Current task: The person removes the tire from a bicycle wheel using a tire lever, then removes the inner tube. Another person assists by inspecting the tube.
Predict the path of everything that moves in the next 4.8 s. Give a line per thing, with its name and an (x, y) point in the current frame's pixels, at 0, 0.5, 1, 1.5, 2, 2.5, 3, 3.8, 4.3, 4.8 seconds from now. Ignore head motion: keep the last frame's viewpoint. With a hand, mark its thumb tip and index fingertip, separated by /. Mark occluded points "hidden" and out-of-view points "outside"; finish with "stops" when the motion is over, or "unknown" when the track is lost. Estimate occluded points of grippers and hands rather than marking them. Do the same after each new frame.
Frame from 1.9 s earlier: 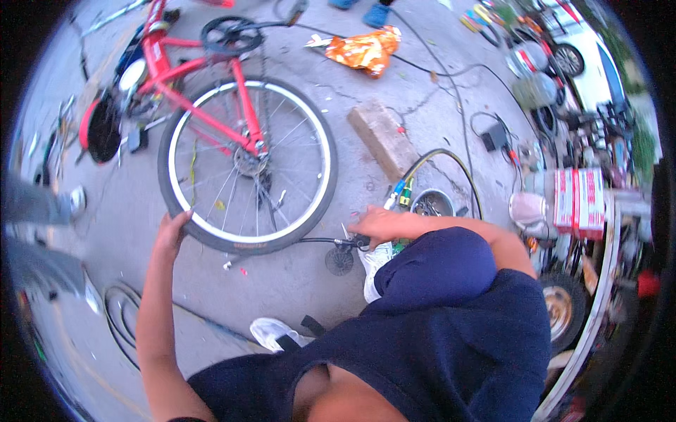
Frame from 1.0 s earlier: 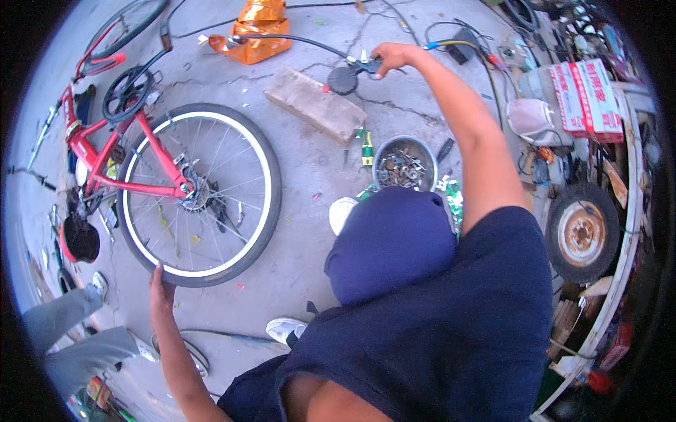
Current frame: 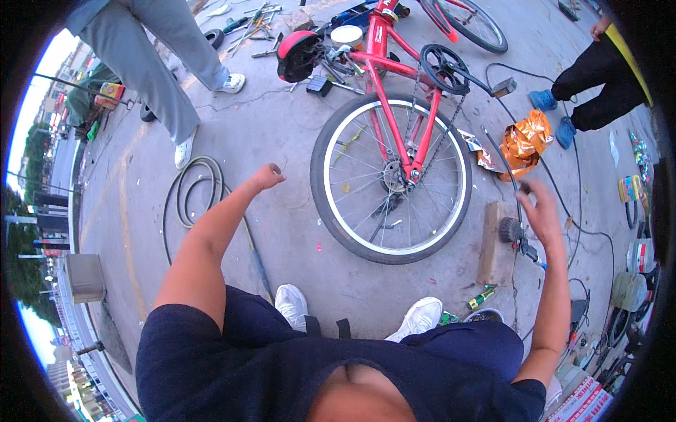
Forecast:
left hand: (284, 177)/(280, 175) (257, 164)/(259, 161) (288, 205)/(296, 191) (345, 342)/(364, 322) (193, 282)/(194, 273) (110, 281)/(112, 279) (113, 72)/(124, 77) (181, 20)/(187, 21) (182, 12)/(186, 13) (195, 15)/(198, 14)
right hand: (519, 200)/(524, 183) (535, 209)/(564, 179) (425, 136)/(421, 123) (493, 91)/(471, 78) outside (396, 290)/(400, 290) (265, 3)/(267, 13) (252, 25)/(257, 28) (285, 11)/(287, 11) (276, 35)/(286, 33)

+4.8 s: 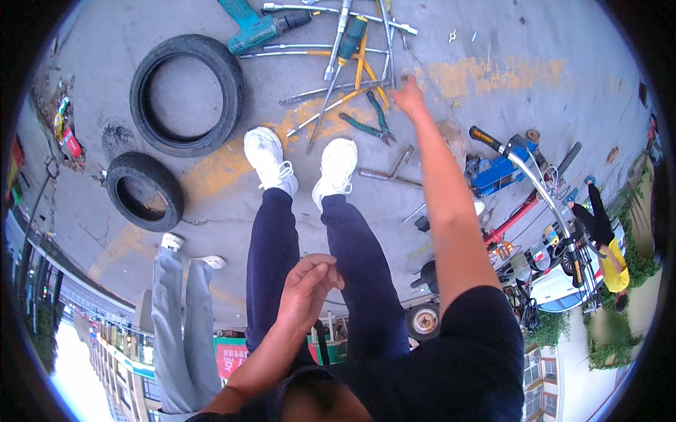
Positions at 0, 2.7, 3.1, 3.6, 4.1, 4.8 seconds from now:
long steel tire lever: hidden (424, 314) (434, 278) (427, 260) (431, 262) (433, 267)
long steel tire lever: hidden (434, 327) (441, 292) (428, 270) (431, 277) (431, 277)
left hand: (322, 265)/(331, 263) (329, 388)/(331, 386) (334, 373)/(329, 372) (388, 288)/(382, 279) (407, 273)/(404, 267) (414, 272)/(411, 265)
right hand: (391, 87)/(403, 79) (422, 328)/(418, 328) (429, 294)/(425, 294) (413, 275)/(410, 277) (431, 266)/(431, 264) (433, 273)/(433, 272)

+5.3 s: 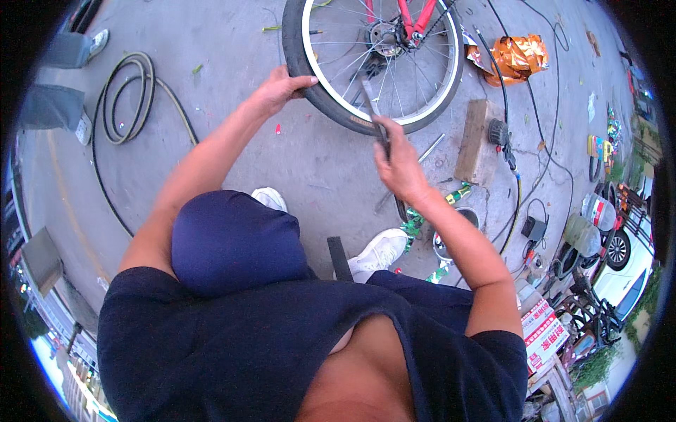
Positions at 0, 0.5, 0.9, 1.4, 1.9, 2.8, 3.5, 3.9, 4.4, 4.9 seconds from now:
long steel tire lever: (383, 142) (324, 151) (318, 164) (368, 153) (411, 48) (340, 18) stops
long steel tire lever: (420, 159) (420, 159) (420, 159) (420, 159) (420, 159) (420, 159) (378, 163) (322, 170) (298, 167) (315, 159)
left hand: (317, 79)/(311, 71) (312, 77)/(318, 67) (323, 78)/(330, 69) (329, 88)/(334, 75) (331, 89)/(336, 75) (279, 47)/(290, 47) (291, 61)/(294, 58) (302, 73)/(301, 69) (304, 81)/(306, 75) (304, 83)/(306, 78)
right hand: (377, 148)/(377, 123) (327, 147)/(339, 121) (326, 140)/(344, 117) (356, 131)/(354, 118) (450, 41)/(448, 39) (359, 124)/(357, 117) (372, 164)/(366, 159) (312, 135)/(305, 136) (299, 129)/(298, 131) (306, 103)/(298, 111)

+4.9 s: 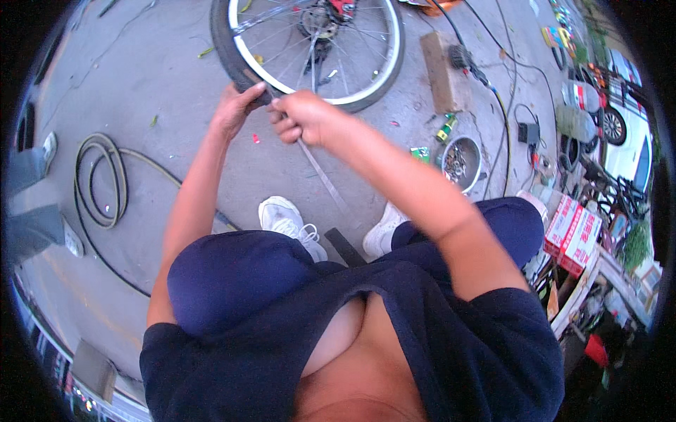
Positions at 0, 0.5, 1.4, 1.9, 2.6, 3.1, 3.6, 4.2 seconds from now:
long steel tire lever: (304, 150) (339, 69) (335, 173) (320, 176) (370, 56) (358, 172) (388, 92) (374, 160)
left hand: (263, 85)/(262, 81) (267, 88)/(266, 83) (291, 105)/(288, 98) (294, 106)/(294, 94) (295, 104)/(286, 95) (317, 115)/(308, 107) (316, 115)/(310, 104) (300, 110)/(293, 101)
right hand: (273, 102)/(269, 112) (355, 72)/(363, 68) (341, 185)/(338, 198) (320, 180)/(313, 194) (384, 62)/(380, 54) (361, 177)/(357, 189) (401, 96)/(398, 87) (378, 164)/(377, 174)

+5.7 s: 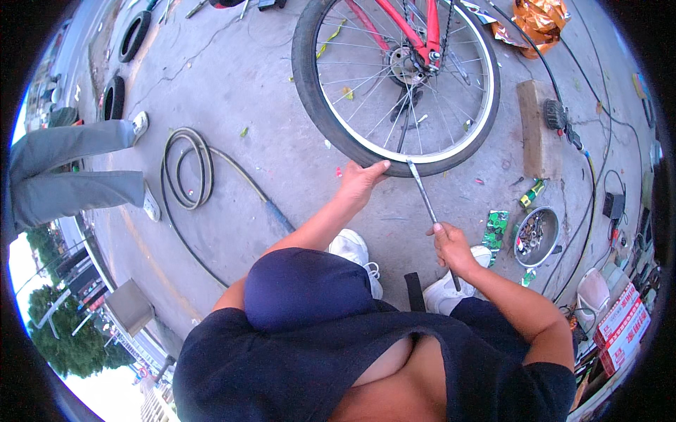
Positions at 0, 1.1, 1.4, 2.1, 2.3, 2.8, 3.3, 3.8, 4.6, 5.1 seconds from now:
long steel tire lever: (434, 222) (462, 111) (444, 201) (427, 234) (414, 231) (471, 159) (473, 124) (412, 249) (402, 215) (402, 215)
left hand: (385, 163)/(379, 152) (377, 156)/(372, 150) (374, 156)/(365, 145) (386, 166)/(380, 155) (386, 167)/(382, 156) (386, 166)/(381, 157) (387, 167)/(381, 156) (372, 175)/(377, 145) (316, 126)/(348, 119) (334, 119)/(356, 110)
right hand: (437, 227)/(431, 238) (474, 110)/(472, 103) (454, 211)/(459, 210) (427, 239)/(421, 251) (415, 234)/(406, 247) (487, 165)/(486, 158) (484, 123)/(482, 120) (445, 238)/(444, 235) (331, 145)/(351, 124) (321, 126)/(339, 106)

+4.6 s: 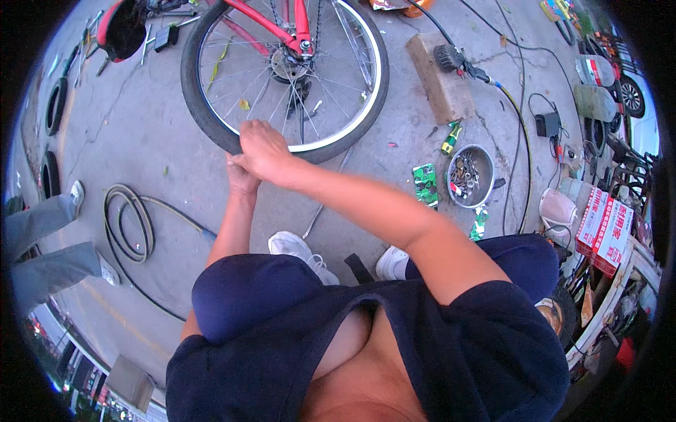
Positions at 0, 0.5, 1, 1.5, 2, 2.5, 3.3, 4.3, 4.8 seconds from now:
long steel tire lever: (357, 53) (357, 53) (357, 53) (357, 53) (357, 53) (357, 53) (354, 95) (342, 217) (340, 231)
left hand: (222, 145)/(249, 129) (236, 132)/(254, 119) (229, 129)/(247, 115) (218, 122)/(231, 120) (230, 140)/(250, 138) (209, 123)/(221, 129) (199, 125)/(223, 116) (202, 121)/(227, 114) (214, 134)/(239, 123)
right hand: (237, 157)/(249, 132) (224, 143)/(236, 119) (221, 137)/(239, 126) (295, 165)/(301, 149) (253, 168)/(264, 149) (333, 173)/(334, 156) (339, 138)/(331, 128) (349, 219)/(343, 210) (252, 159)/(253, 128)

